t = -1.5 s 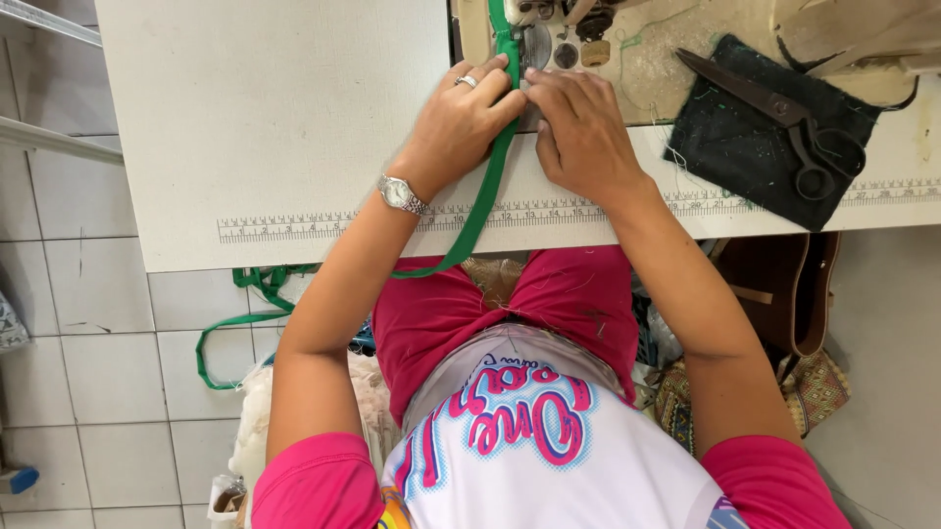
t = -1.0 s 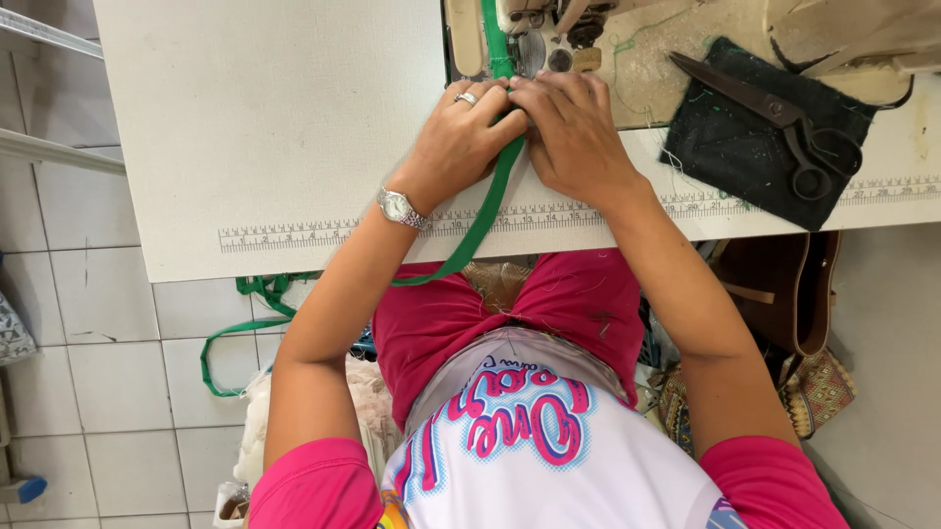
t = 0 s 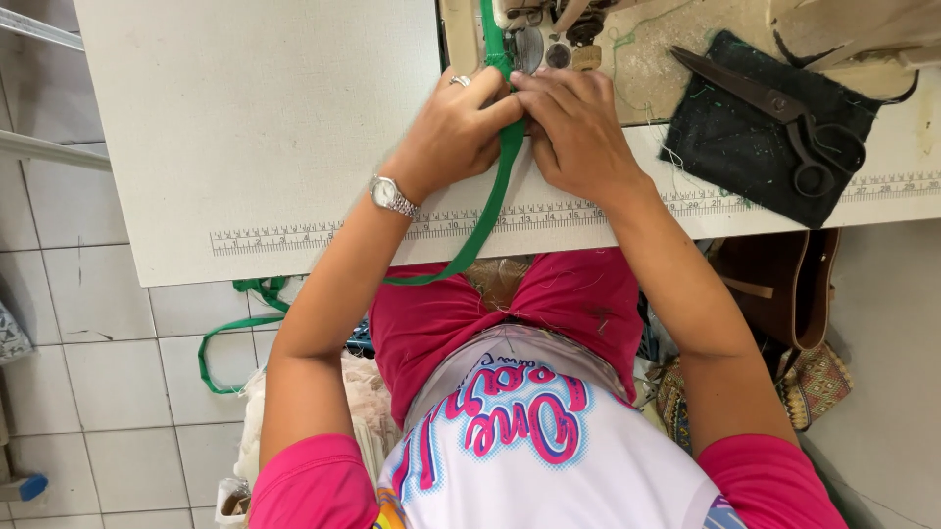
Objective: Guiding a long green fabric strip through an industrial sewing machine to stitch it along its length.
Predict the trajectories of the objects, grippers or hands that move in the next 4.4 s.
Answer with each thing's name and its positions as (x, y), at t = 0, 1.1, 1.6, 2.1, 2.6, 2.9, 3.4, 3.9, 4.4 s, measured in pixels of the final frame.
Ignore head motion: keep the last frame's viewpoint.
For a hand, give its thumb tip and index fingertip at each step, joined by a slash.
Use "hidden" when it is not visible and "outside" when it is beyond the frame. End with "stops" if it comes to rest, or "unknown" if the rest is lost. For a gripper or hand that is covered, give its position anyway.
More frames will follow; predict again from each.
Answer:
left hand: (488, 120)/(512, 109) (502, 107)/(508, 83) (485, 105)/(490, 117) (498, 114)/(501, 114) (509, 114)/(502, 122) (504, 124)/(498, 136) stops
right hand: (539, 125)/(514, 97) (525, 108)/(514, 111) (527, 108)/(511, 99) (540, 120)/(516, 106) (536, 122)/(508, 90) stops

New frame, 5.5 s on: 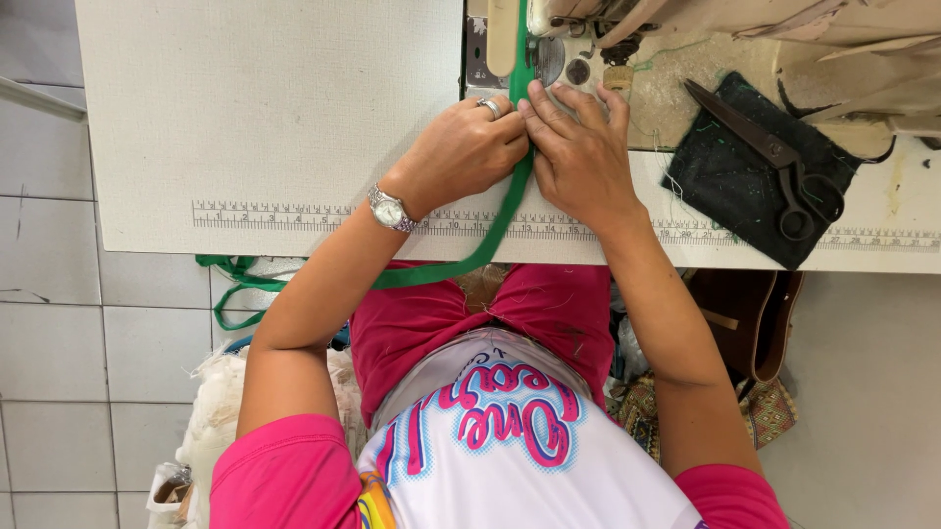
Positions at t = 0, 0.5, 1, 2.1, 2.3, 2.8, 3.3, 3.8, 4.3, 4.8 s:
long green fabric strip: (509, 204) (505, 203) (508, 204) (515, 202) (520, 200) (503, 198) (471, 190) (486, 191) stops
left hand: (518, 135)/(512, 143) (511, 143)/(509, 146) (513, 134)/(505, 150) (515, 147)/(506, 153) (518, 148)/(506, 153) (501, 153)/(503, 147) (502, 97)/(510, 61) (502, 111)/(514, 104) (549, 118)/(510, 28) (386, 83)/(407, 113)
right hand: (539, 140)/(522, 105) (535, 142)/(520, 104) (539, 141)/(520, 105) (534, 139)/(518, 106) (534, 139)/(519, 106) (535, 140)/(520, 101) (540, 135)/(527, 100) (537, 149)/(517, 121) (557, 133)/(539, 106) (563, 140)/(547, 116)

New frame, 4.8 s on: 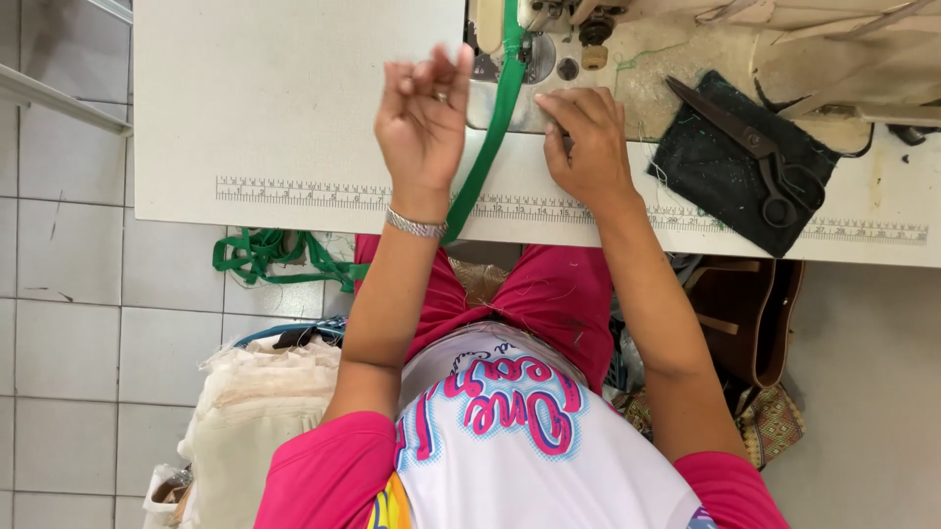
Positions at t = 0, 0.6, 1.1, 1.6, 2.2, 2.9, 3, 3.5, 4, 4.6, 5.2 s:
long green fabric strip: (479, 170) (479, 170) (458, 207) (510, 93) (451, 228) (476, 172) stops
large black scissors: (760, 145) (760, 145) (760, 145) (760, 145) (722, 166) (720, 141) (726, 150) stops
left hand: (393, 64)/(411, 91) (541, 179)/(548, 166) (487, 86)/(501, 82) (568, 167)/(571, 168) (563, 169)/(562, 169) (503, 50)/(495, 58) (508, 47)/(503, 54) (509, 55)/(502, 57) (512, 54)/(500, 59) (510, 57)/(507, 56) (513, 56)/(509, 51)
right hand: (553, 124)/(538, 101) (527, 109)/(509, 105) (558, 39)/(573, 47) (654, 161)/(643, 137) (641, 166)/(665, 154) (666, 116)/(663, 89) (642, 116)/(642, 89) (556, 62)/(559, 56) (546, 71)/(552, 63) (546, 68)/(539, 53) (547, 72)/(544, 61)

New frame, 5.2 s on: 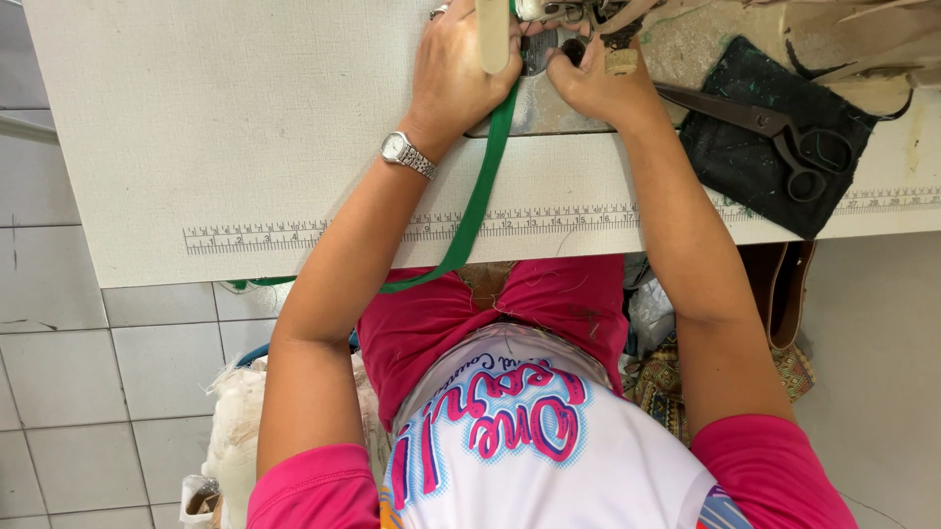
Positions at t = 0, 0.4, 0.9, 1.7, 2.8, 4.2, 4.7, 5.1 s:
right hand: (553, 52)/(547, 36) (558, 46)/(562, 32) (551, 53)/(561, 27) (574, 33)/(560, 37) (554, 47)/(563, 35) (544, 51)/(578, 15) (534, 48)/(569, 13) (534, 40)/(554, 20)

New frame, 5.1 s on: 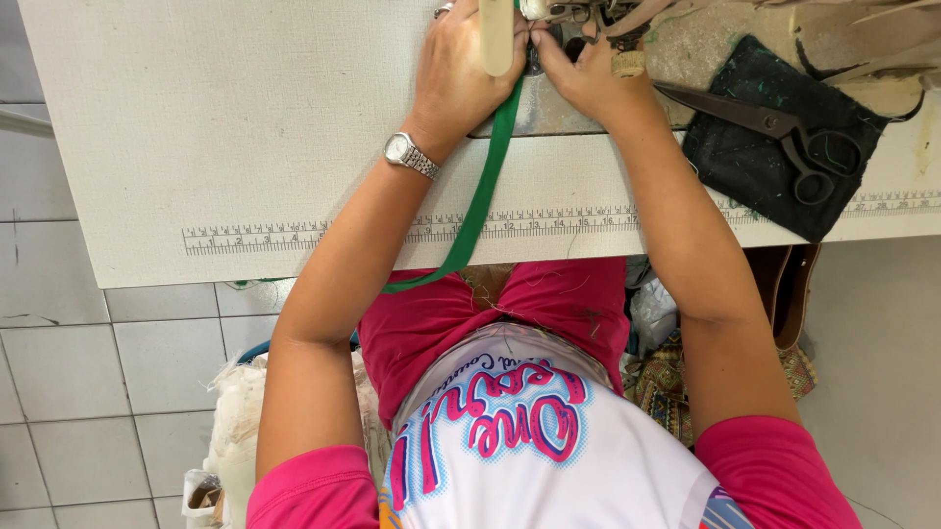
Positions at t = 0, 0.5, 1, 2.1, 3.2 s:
large black scissors: (778, 123) (778, 123) (778, 123) (798, 138) (760, 121)
left hand: (524, 30)/(514, 33) (517, 36)/(520, 32) (520, 29)/(515, 35) (530, 100)/(527, 107) (514, 42)/(505, 53)
right hand: (539, 38)/(559, 18) (550, 38)/(569, 26) (538, 50)/(576, 4) (708, 94)/(708, 81) (613, 70)/(616, 45)

